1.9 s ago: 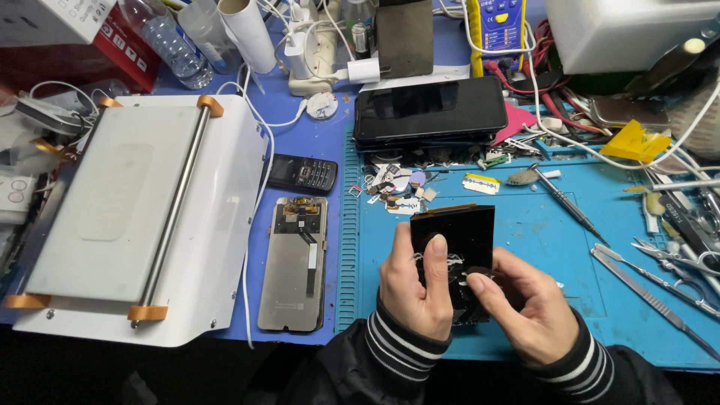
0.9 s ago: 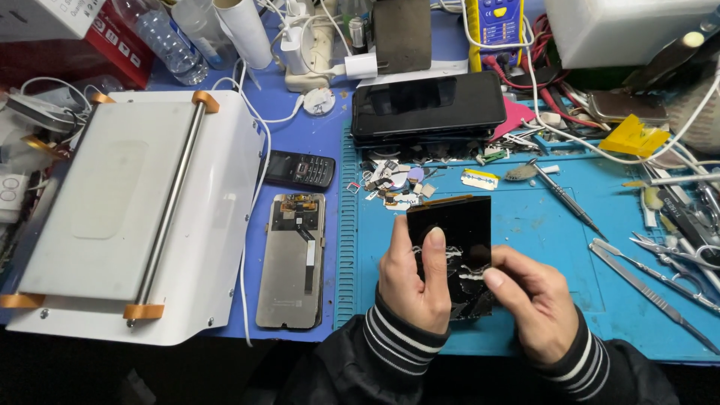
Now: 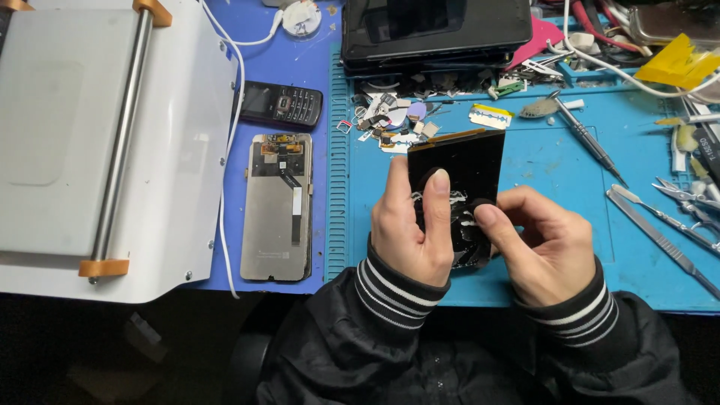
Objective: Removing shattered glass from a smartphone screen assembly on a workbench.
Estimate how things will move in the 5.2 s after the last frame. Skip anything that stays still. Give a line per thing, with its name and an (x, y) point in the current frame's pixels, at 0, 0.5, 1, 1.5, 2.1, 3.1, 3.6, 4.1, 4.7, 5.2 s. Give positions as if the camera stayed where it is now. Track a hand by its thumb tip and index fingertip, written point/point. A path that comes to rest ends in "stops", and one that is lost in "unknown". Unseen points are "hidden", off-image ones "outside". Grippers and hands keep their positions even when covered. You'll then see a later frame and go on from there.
black phone display panel with glue residue: (456, 201) (456, 202) (452, 202) (455, 206) (457, 207) (461, 204) (469, 198) stops
left hand: (440, 180)/(437, 161) (438, 180)/(436, 169) (433, 180)/(432, 166) (439, 183)/(436, 169) (440, 183)/(436, 179) (447, 182)/(443, 174) (478, 193)/(455, 171) (471, 192)/(453, 176) (477, 194)/(456, 172) (466, 189)/(448, 176)
right hand: (482, 217)/(483, 219) (491, 212)/(486, 219) (501, 214)/(478, 220) (485, 235)/(465, 211) (480, 238)/(464, 207) (485, 213)/(470, 215) (498, 205)/(478, 206) (502, 224)/(474, 178) (494, 218)/(470, 193) (489, 227)/(469, 181)

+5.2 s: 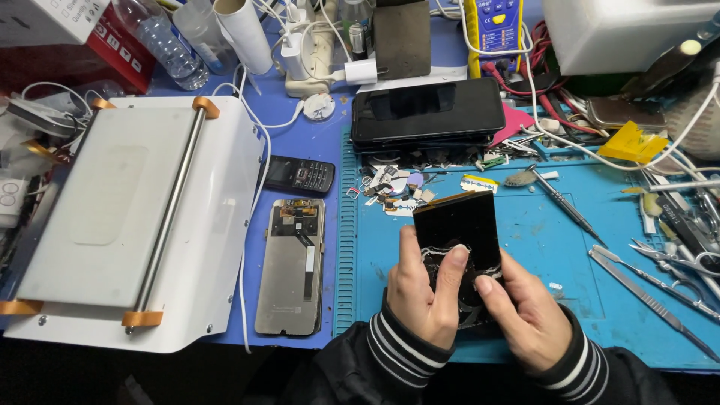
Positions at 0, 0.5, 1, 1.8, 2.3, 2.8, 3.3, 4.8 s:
right hand: (485, 285)/(464, 243) (486, 282)/(459, 247) (481, 281)/(463, 256) (487, 267)/(467, 270) (503, 264)/(483, 262) (499, 263)/(473, 278) (489, 263)/(481, 289) (494, 266)/(480, 285)

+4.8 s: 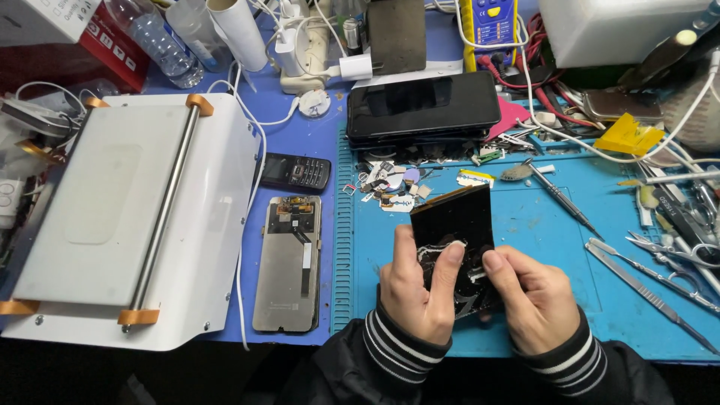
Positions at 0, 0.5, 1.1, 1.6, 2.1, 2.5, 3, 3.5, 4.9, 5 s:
right hand: (490, 259)/(476, 278) (502, 260)/(482, 263) (502, 262)/(475, 272) (499, 261)/(482, 272) (492, 264)/(483, 269) (507, 266)/(485, 270) (493, 271)/(473, 261) (492, 265)/(478, 264) (490, 274)/(482, 275) (490, 278)/(479, 272)

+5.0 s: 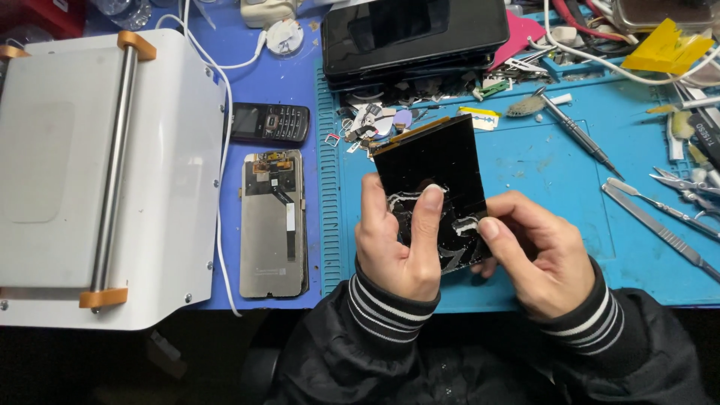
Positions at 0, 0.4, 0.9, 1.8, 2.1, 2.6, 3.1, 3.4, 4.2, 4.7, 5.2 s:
black phone display panel with glue residue: (435, 197) (446, 204) (445, 207) (473, 215) (457, 219) (452, 222) (476, 211) (501, 203) (457, 221) (453, 226) (463, 226)
left hand: (432, 195)/(418, 183) (425, 198)/(431, 173) (493, 229)/(422, 167) (493, 233)/(440, 147) (480, 217)/(438, 174) (492, 229)/(428, 170) (491, 230)/(427, 154) (407, 189)/(408, 138) (451, 206)/(420, 141) (479, 214)/(448, 166) (489, 236)/(468, 190)
right hand: (485, 229)/(472, 223) (486, 220)/(479, 229) (485, 239)/(478, 231) (501, 219)/(499, 235) (506, 223)/(491, 224) (498, 226)/(487, 226) (521, 208)/(515, 202) (550, 199)/(539, 203) (502, 224)/(501, 212) (500, 227)/(499, 215) (513, 215)/(502, 216)

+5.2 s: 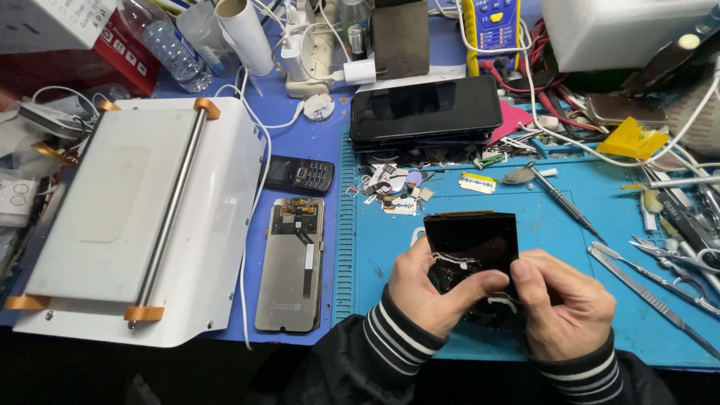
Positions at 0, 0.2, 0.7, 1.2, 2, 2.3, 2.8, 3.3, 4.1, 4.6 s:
left hand: (499, 279)/(481, 239) (486, 268)/(484, 252) (496, 271)/(475, 237) (493, 272)/(465, 223) (491, 267)/(473, 244) (478, 257)/(467, 237) (482, 270)/(464, 225) (465, 269)/(465, 228) (484, 268)/(459, 224) (478, 264)/(460, 222)
right hand: (519, 265)/(509, 266) (516, 262)/(505, 266) (518, 256)/(510, 261) (518, 254)/(510, 262) (503, 263)/(496, 261) (498, 261)/(489, 261) (499, 261)/(493, 269) stops

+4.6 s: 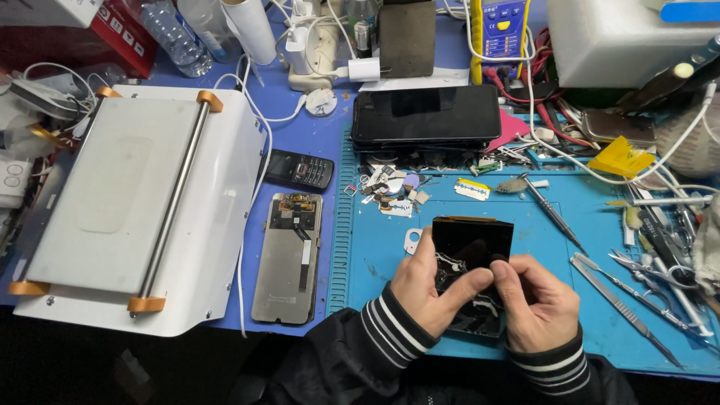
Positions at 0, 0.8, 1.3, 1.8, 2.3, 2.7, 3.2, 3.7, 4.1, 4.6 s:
left hand: (484, 271)/(465, 228) (466, 270)/(471, 232) (471, 268)/(471, 229) (479, 267)/(471, 232) (485, 273)/(471, 234) (473, 275)/(476, 234) (466, 275)/(477, 235) (468, 273)/(478, 226) (472, 263)/(473, 225) (489, 282)/(483, 229)

